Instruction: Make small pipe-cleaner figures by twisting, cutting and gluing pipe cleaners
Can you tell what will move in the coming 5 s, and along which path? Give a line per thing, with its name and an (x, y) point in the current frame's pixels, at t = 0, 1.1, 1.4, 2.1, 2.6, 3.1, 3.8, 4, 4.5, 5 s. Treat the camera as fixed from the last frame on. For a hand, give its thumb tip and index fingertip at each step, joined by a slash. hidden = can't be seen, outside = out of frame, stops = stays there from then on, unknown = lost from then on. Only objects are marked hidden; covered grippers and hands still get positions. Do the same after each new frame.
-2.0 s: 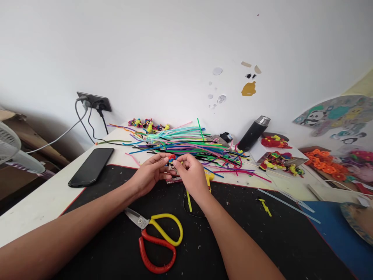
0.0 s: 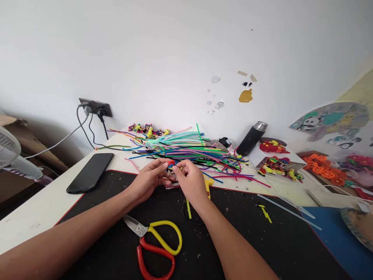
left hand: (171, 164)/(171, 164) (173, 167)/(172, 163) (172, 165)/(171, 163) (171, 164)/(170, 162) (170, 163)/(169, 161) (172, 166)/(173, 156) (177, 171)/(174, 166) stops

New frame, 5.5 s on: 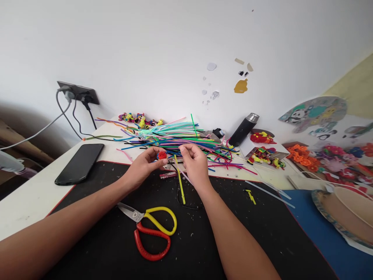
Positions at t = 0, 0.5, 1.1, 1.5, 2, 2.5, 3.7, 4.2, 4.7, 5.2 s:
small pipe-cleaner figure with red hat: (163, 158) (160, 155) (160, 156) (158, 154) (165, 160) (159, 152) (158, 150) (158, 151) stops
yellow hot glue gun: (201, 172) (201, 172) (191, 171) (194, 170) (196, 159) (187, 130) (185, 147) (184, 150) (183, 150) (183, 153)
left hand: (170, 160)/(166, 154) (166, 156)/(163, 152) (165, 157)/(163, 154) (164, 155)/(161, 153) (170, 162)/(169, 158) (163, 150)/(163, 152) (162, 150)/(161, 149) stops
right hand: (181, 146)/(179, 150) (199, 160)/(200, 165) (195, 177)/(201, 182) (199, 176)/(202, 182) (199, 170)/(201, 180) (189, 156)/(185, 161) (181, 161)/(176, 171) (180, 163)/(181, 184) (179, 165)/(182, 184) (179, 167)/(182, 183)

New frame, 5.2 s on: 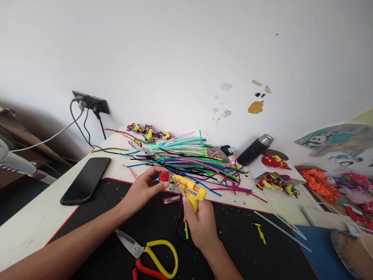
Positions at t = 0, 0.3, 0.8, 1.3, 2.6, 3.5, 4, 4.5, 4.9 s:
yellow hot glue gun: (191, 191) (191, 190) (192, 190) (201, 188) (209, 208) stops
right hand: (185, 197)/(187, 215) (184, 197)/(187, 215) (185, 195)/(187, 212) (194, 188)/(186, 195) (206, 212)/(216, 230) (177, 187)/(177, 181) (174, 188)/(175, 181) (172, 188)/(173, 182) (172, 188)/(172, 182)

